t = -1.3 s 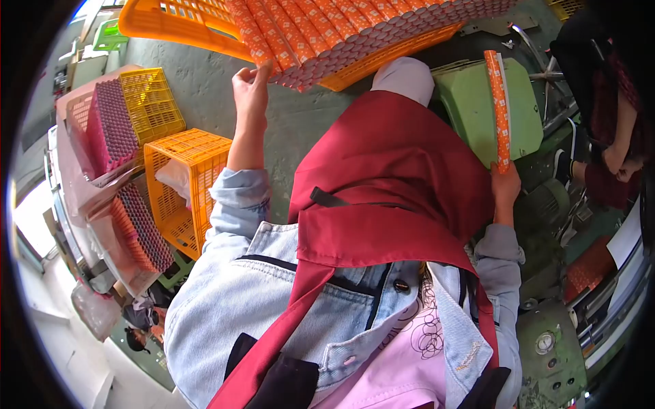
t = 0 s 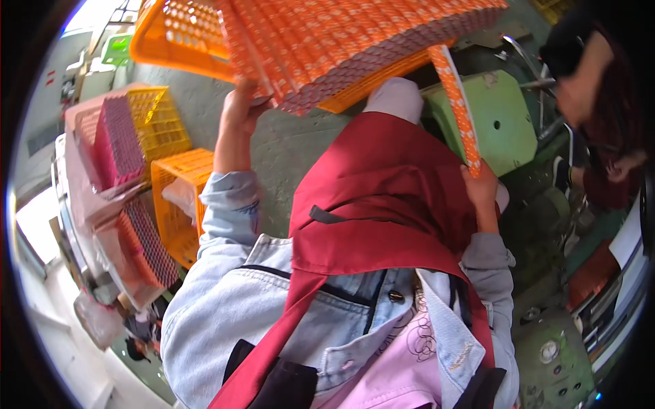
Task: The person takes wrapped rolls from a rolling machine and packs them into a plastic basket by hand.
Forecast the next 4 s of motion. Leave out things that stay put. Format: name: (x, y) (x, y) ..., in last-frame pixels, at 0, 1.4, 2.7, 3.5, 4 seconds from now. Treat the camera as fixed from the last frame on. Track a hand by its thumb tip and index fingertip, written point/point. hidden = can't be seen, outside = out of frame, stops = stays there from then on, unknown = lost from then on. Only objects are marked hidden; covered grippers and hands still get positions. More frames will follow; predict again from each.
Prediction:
slim orange patterned roll: (457, 107) (486, 126) (483, 105) (488, 96) (483, 100)
thick orange patterned roll: (235, 36) (447, 99) (459, 94) (464, 90) (458, 96)
left hand: (255, 77)/(260, 77) (412, 193)/(415, 176) (283, 74)/(262, 71) (282, 59)/(262, 61) (276, 60)/(262, 61)
right hand: (464, 164)/(471, 162) (477, 100)/(470, 108) (454, 109)/(460, 102) (454, 113)/(460, 110) (450, 115)/(458, 112)

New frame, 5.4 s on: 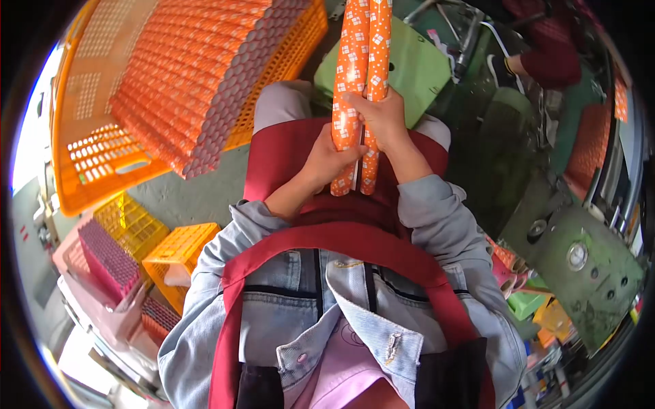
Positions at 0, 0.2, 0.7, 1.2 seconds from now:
slim orange patterned roll: (378, 87) (397, 90) (333, 109) (218, 161)
thick orange patterned roll: (351, 82) (370, 83) (269, 54) (140, 130)
left hand: (364, 144)/(357, 127) (370, 139)/(367, 124) (293, 125)/(279, 108) (156, 160)/(142, 146)
right hand: (346, 94)/(355, 86) (373, 91)/(379, 91) (333, 93)/(325, 119) (192, 138)/(198, 151)

